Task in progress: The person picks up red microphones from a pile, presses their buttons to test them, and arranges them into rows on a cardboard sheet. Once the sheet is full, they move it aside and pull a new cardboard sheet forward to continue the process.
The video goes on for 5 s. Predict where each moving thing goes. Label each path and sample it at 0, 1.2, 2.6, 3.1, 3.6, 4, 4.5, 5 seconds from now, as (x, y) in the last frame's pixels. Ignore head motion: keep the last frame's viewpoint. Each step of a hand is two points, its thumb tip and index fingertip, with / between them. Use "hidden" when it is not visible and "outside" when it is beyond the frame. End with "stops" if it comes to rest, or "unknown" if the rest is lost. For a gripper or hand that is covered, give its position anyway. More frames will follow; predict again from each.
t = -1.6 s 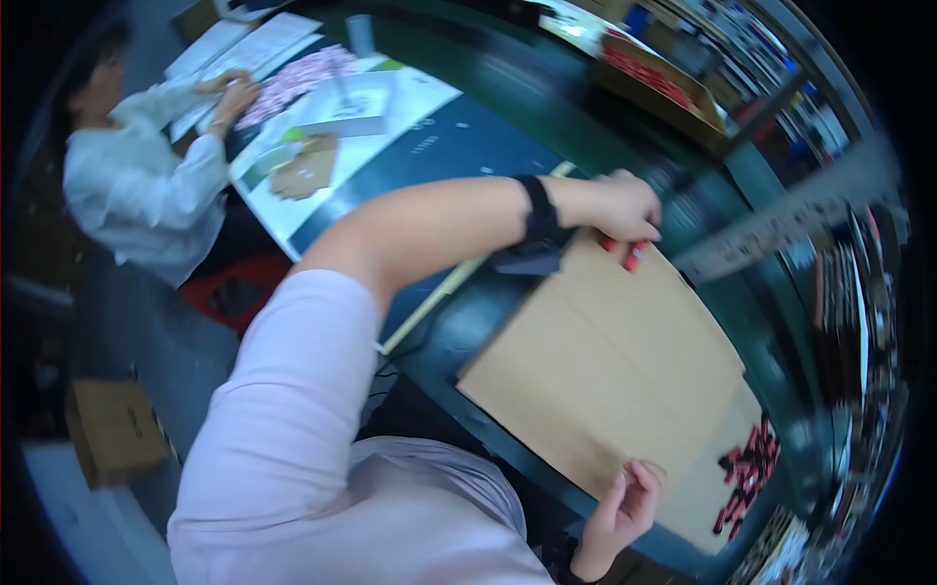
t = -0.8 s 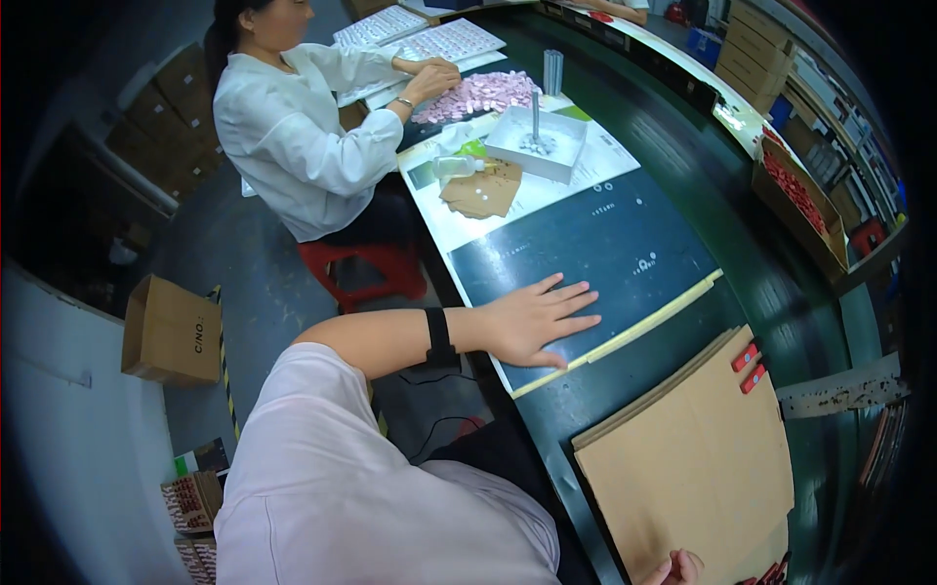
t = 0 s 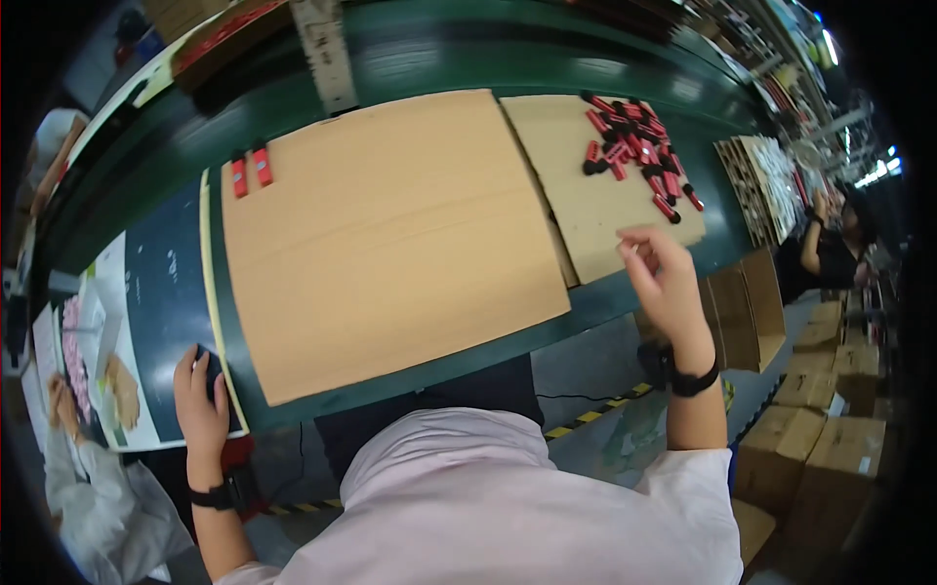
red microphone with black foam tip: hidden (556, 205) (351, 395) (365, 378) (264, 221) (293, 155) (293, 156) (281, 158)
red microphone with black foam tip: hidden (583, 238) (426, 376) (436, 366) (454, 332) (466, 312) (474, 311) (385, 346)
left hand: (208, 379)/(201, 353) (257, 379)/(263, 355) (353, 409)/(338, 383) (352, 404)/(331, 372) (261, 208)/(252, 183) (289, 137)/(286, 132) (297, 132)/(294, 131) (361, 376)/(360, 338)
right hand: (626, 252)/(624, 239) (584, 225)/(537, 199) (383, 397)/(378, 368) (393, 384)/(389, 358) (439, 358)/(425, 321) (465, 324)/(450, 295) (471, 324)/(468, 300) (390, 353)/(381, 323)

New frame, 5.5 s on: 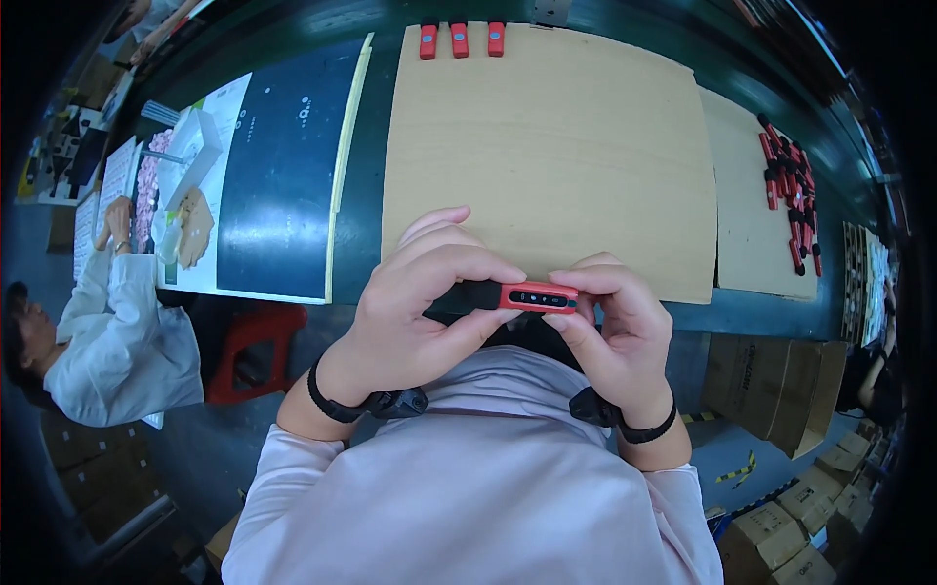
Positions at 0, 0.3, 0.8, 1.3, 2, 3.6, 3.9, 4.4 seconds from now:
red microphone with black foam tip: (523, 297) (521, 308) (524, 293) (511, 176) (524, 45) (530, 38) stops
left hand: (496, 311)/(513, 274) (491, 321)/(507, 293) (486, 311)/(481, 273) (484, 163)/(490, 138) (519, 21)/(521, 22) (314, 227)/(317, 214) (322, 218)/(328, 205) (358, 197)/(366, 186)
right hand: (547, 319)/(556, 280) (553, 309)/(538, 285) (541, 309)/(535, 278) (577, 293)/(609, 229) (624, 294)/(637, 251) (760, 241)/(764, 217) (778, 180)/(789, 169) (778, 178)/(786, 179)

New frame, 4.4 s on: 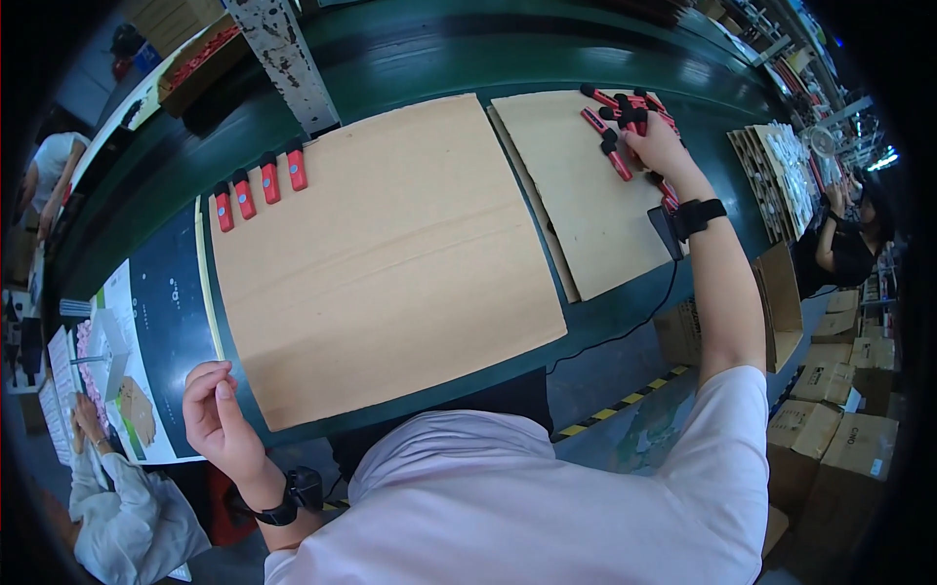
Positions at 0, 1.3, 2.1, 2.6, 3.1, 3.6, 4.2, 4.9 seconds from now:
red microphone with black foam tip: hidden (265, 454) (282, 454) (285, 454) (192, 347) (216, 274) (217, 269) (199, 288)
red microphone with black foam tip: hidden (338, 406) (335, 435) (340, 453) (382, 415) (375, 392) (371, 389) (361, 388)
red microphone with black foam tip: hidden (391, 397) (385, 435) (391, 453) (442, 418) (451, 398) (446, 396) (436, 393)
left hand: (222, 381)/(222, 372) (305, 448)/(274, 428) (324, 453)/(298, 432) (315, 448)/(297, 418) (221, 307)/(211, 284) (229, 238)/(229, 236) (228, 242)/(223, 233) (235, 270)/(222, 247)
right hand: (628, 137)/(638, 133) (363, 423)/(353, 392) (343, 448)/(330, 416) (351, 431)/(333, 419) (397, 411)/(380, 384) (403, 409)/(396, 376) (397, 401)/(400, 371) (389, 398)/(386, 367)

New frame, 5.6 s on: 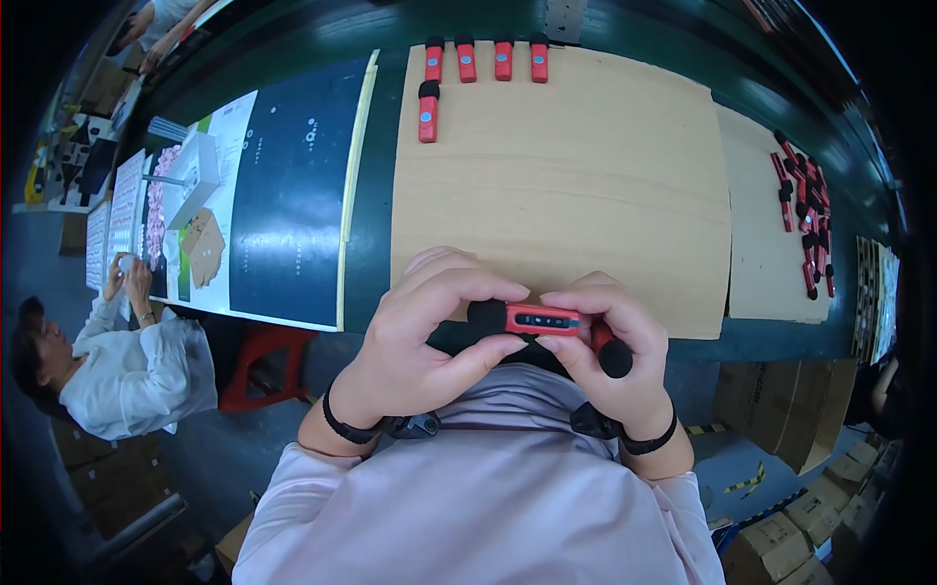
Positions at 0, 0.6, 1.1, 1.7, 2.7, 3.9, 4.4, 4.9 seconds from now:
red microphone with black foam tip: (529, 319) (530, 324) (486, 270) (461, 116) (469, 109) stops
red microphone with black foam tip: (609, 348) (611, 348) (589, 331) (587, 314) (575, 302) (548, 331) (539, 323) (547, 310)
left hand: (511, 342)/(508, 298) (513, 340)/(517, 307) (480, 275)/(463, 231) (461, 95)/(451, 80) (504, 262)/(514, 216) (524, 351)/(524, 316) (508, 338)/(496, 307) (510, 319)/(514, 283)
right hand: (543, 338)/(550, 298) (543, 344)/(543, 312) (553, 331)/(563, 270) (584, 337)/(587, 303) (569, 327)/(575, 283) (541, 354)/(545, 310) (554, 345)/(560, 303) (551, 342)/(561, 287)

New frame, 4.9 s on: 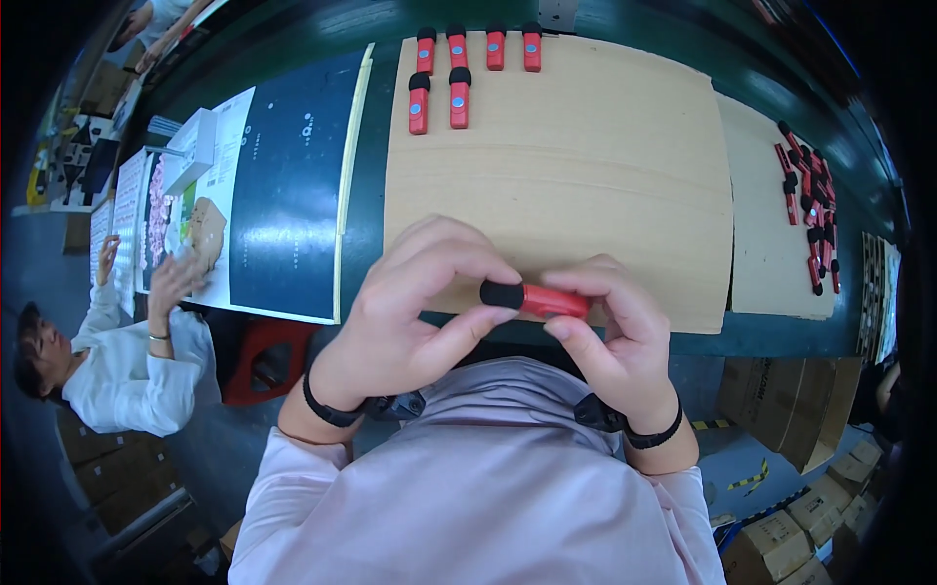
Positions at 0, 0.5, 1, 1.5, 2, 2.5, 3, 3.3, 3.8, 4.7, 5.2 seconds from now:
red microphone with black foam tip: (536, 300) (499, 126) (506, 122) (499, 101) stops
red microphone with black foam tip: hidden hidden hidden hidden (820, 254) (810, 248) (759, 277) (593, 314) (544, 330) (542, 338) (507, 311)
red microphone with black foam tip: hidden hidden hidden hidden hidden (807, 262) (766, 303) (622, 331) (634, 346) (623, 347) (603, 343)
left hand: (499, 310)/(501, 272) (481, 114)/(492, 93) (500, 143)/(516, 113) (495, 134)/(512, 103) (433, 178)/(448, 138) unknown
right hand: (542, 333)/(551, 276) (582, 320)/(583, 273) (584, 322)/(579, 288) (606, 318)/(600, 289) (802, 272)/(813, 251) (808, 265)/(814, 246) (766, 298)/(751, 258) (602, 324)/(600, 275) (564, 348)/(573, 304) (553, 351)/(566, 313) (549, 341)/(561, 294)

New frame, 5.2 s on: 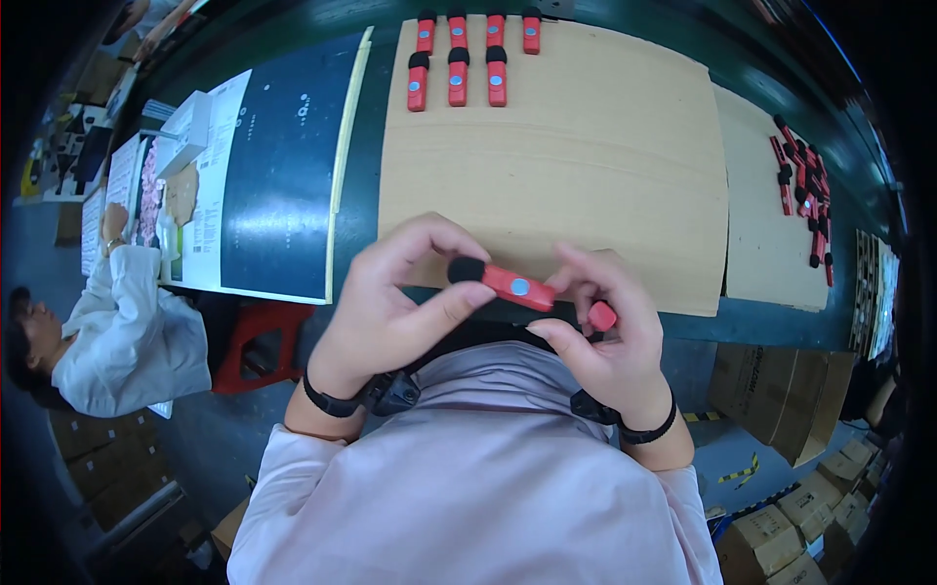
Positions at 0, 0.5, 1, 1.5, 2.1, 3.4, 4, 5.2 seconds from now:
red microphone with black foam tip: (504, 282) (405, 157) (406, 152) stops
red microphone with black foam tip: (600, 319) (592, 293) (586, 299) (570, 293) (537, 291) (523, 293) (470, 160) (453, 145)
left hand: (484, 291)/(473, 257) (402, 140)/(398, 119) (409, 173)/(398, 143) (409, 184)/(401, 145) (502, 310)/(503, 265) (505, 313)/(505, 269) (410, 195)/(403, 155) (348, 200)/(339, 173)
right hand: (545, 318)/(558, 268) (572, 308)/(579, 266) (572, 315)/(586, 274) (564, 313)/(586, 274) (534, 315)/(552, 269) (544, 320)/(552, 279) (488, 186)/(474, 156) (764, 188)/(775, 162)

